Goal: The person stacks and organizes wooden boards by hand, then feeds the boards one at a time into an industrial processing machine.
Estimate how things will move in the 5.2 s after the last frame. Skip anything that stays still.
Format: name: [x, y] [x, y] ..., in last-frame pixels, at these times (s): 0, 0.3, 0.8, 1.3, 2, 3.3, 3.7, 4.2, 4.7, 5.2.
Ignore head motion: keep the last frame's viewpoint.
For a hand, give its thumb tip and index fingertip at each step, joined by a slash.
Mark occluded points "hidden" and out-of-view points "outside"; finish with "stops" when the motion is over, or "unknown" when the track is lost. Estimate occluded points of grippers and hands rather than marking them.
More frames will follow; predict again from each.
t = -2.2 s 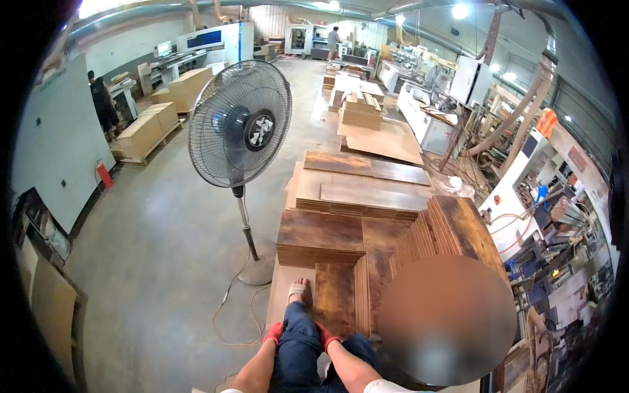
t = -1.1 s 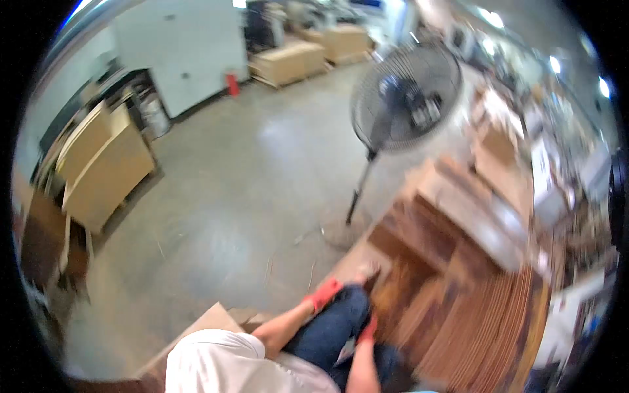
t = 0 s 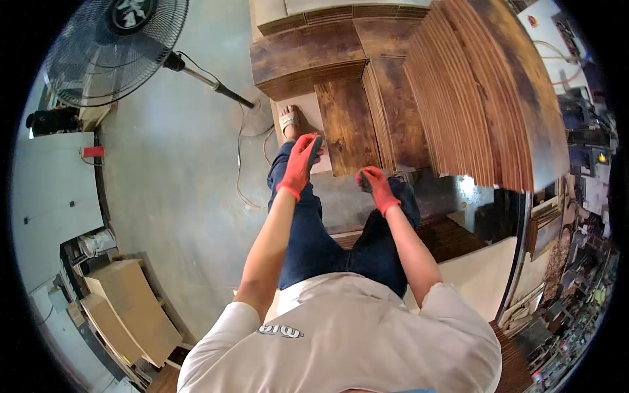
bundle of brown wood-grain boards: [348, 128] [348, 128] [350, 127] [346, 126] [341, 128] [495, 167] [528, 159] [507, 88] [501, 74] [501, 74]
left hand: [315, 142]/[318, 141] [326, 167]/[335, 170] [323, 165]/[335, 162] [313, 168]/[324, 171] [317, 129]/[319, 134] [478, 192]/[479, 150] [527, 167]/[521, 144] outside outside outside
right hand: [367, 172]/[364, 174] [367, 167]/[360, 170] [367, 174]/[366, 173] [358, 169]/[352, 169] [366, 168]/[371, 167] [519, 287]/[523, 269] [556, 271]/[560, 266] [572, 200]/[576, 196] [577, 182]/[578, 175] [574, 180]/[574, 174]

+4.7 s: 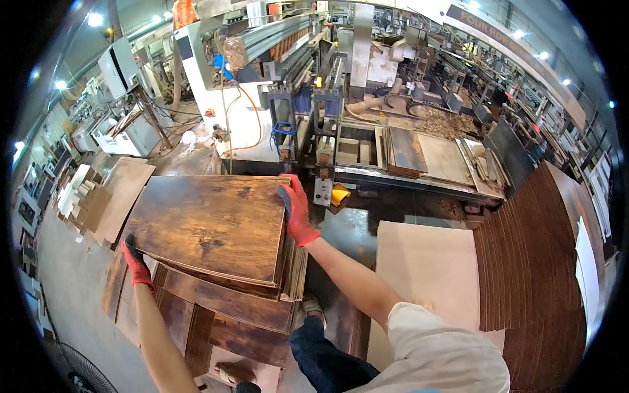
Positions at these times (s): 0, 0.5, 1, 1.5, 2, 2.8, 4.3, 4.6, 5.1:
left hand: [124, 241]/[127, 234] [122, 242]/[127, 233] [126, 240]/[126, 234] [295, 383]/[282, 377] [294, 386]/[292, 384] [295, 388]/[293, 384] stops
right hand: [285, 186]/[281, 181] [285, 188]/[283, 183] [285, 187]/[283, 186] [285, 186]/[284, 181] [280, 185]/[285, 191] [281, 184]/[284, 177] [290, 209]/[274, 203] [293, 333]/[293, 332] [276, 366]/[278, 370]

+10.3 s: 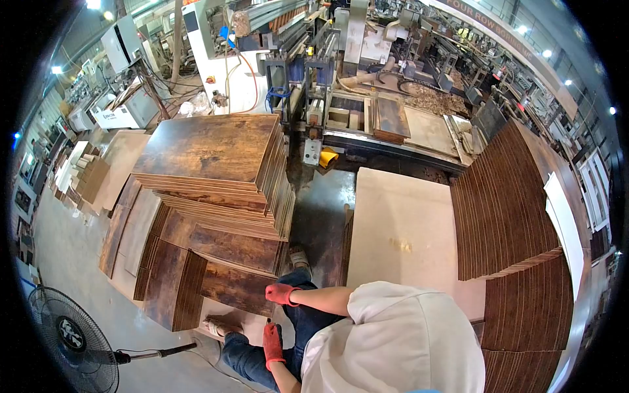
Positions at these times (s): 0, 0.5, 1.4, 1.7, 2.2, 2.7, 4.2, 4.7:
bundle of brown wood-grain boards: [238, 288] [238, 288] [238, 288] [238, 288] [238, 288] [237, 289] [200, 304] [211, 301]
left hand: [275, 327]/[275, 325] [275, 327]/[274, 325] [257, 329]/[253, 325] [227, 321]/[225, 318] [216, 286]/[214, 287] [230, 287]/[229, 286] [212, 329]/[209, 324] [190, 322]/[185, 315]
right hand: [266, 296]/[268, 298] [267, 298]/[269, 298] [269, 301]/[273, 302] [259, 309]/[262, 310] [270, 293]/[272, 297] [269, 294]/[269, 297] [220, 282]/[225, 271] [298, 258]/[288, 231]

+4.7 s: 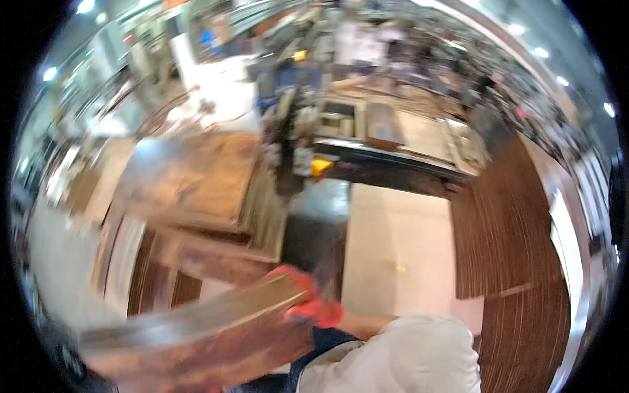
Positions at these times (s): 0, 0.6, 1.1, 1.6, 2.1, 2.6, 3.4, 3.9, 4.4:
bundle of brown wood-grain boards: [201, 339] [205, 197] [188, 167] [187, 174] [186, 176] [173, 172] [174, 172] [178, 163] [178, 163]
single brown wood-grain board: hidden hidden hidden hidden hidden hidden [172, 163] [170, 143] [172, 129]
left hand: [183, 360]/[177, 351] [127, 229]/[141, 222] [122, 185]/[112, 200] [97, 195]/[99, 188] [104, 189]/[102, 185] [101, 189]/[101, 187] [102, 188]/[101, 186] [129, 187]/[127, 187] [206, 169]/[187, 180]
right hand: [285, 313]/[274, 280] [304, 139]/[296, 144] [253, 121]/[243, 122] [252, 129]/[252, 120] [248, 131]/[249, 127] [251, 125]/[252, 119] [251, 124]/[249, 120] [248, 117]/[247, 115] [229, 114]/[237, 115]

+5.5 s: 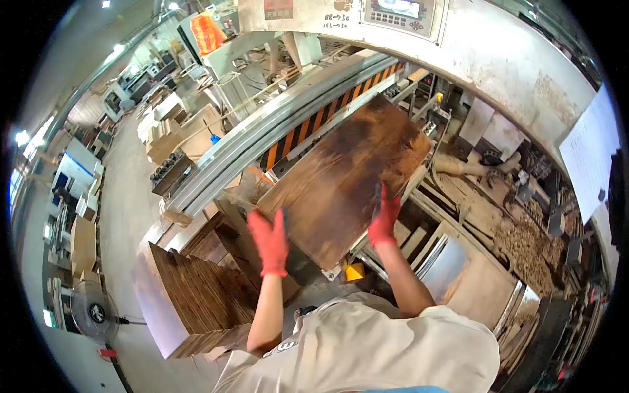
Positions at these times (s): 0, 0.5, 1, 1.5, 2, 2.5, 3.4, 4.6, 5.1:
single brown wood-grain board: [344, 179] [356, 151] [362, 144] [358, 153] [360, 154] [359, 150] [343, 159] [358, 147] [362, 146]
single brown wood-grain board: [159, 300] [159, 300] [159, 300] [159, 300] [159, 300] [159, 300] [153, 308] [204, 349] [263, 264]
left hand: [280, 214]/[261, 210] [322, 196]/[318, 192] [326, 173]/[322, 179] [326, 167]/[322, 178] [326, 169]/[320, 180] [325, 167]/[321, 178] [174, 335]/[171, 350] [223, 382]/[218, 376] [235, 358]/[228, 349]
right hand: [382, 188]/[390, 186] [380, 147]/[404, 148] [390, 133]/[406, 138] [389, 135]/[402, 143] [389, 135]/[403, 142] [390, 134]/[402, 141] [363, 194]/[364, 196] [353, 173]/[355, 177] [357, 179]/[353, 178]

